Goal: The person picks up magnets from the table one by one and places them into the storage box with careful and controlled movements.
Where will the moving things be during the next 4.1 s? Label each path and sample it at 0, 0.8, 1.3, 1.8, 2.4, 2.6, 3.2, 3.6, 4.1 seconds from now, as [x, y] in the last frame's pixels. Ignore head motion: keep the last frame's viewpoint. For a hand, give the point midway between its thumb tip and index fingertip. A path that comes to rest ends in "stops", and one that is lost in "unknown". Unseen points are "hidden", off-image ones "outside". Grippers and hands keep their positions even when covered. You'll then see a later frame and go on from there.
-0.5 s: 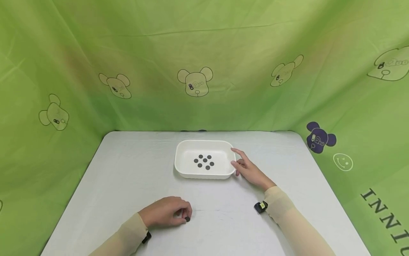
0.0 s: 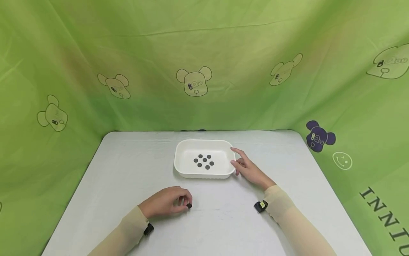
small black round magnet: [189, 206] [190, 172] [193, 163] stops
left hand: [200, 206] [200, 173] [203, 164] [204, 164] [205, 166] stops

